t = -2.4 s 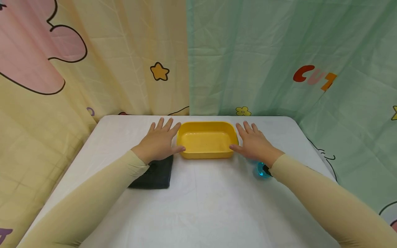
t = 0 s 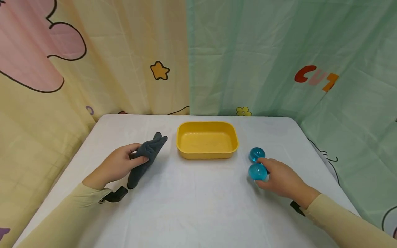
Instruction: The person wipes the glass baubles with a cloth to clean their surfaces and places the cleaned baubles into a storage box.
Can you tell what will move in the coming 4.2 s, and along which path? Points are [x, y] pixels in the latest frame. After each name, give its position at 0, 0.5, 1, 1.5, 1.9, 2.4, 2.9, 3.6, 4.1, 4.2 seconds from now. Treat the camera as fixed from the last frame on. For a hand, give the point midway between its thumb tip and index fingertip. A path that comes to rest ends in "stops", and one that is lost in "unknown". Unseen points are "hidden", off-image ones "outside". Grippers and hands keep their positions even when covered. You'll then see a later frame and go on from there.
dark gray cloth: [146, 156] [183, 152] [196, 158] stops
blue glass bauble: [258, 173] [225, 152] [207, 150] stops
left hand: [148, 156] [181, 151] [197, 150] stops
right hand: [256, 174] [224, 157] [206, 152] [205, 149] [204, 152] stops

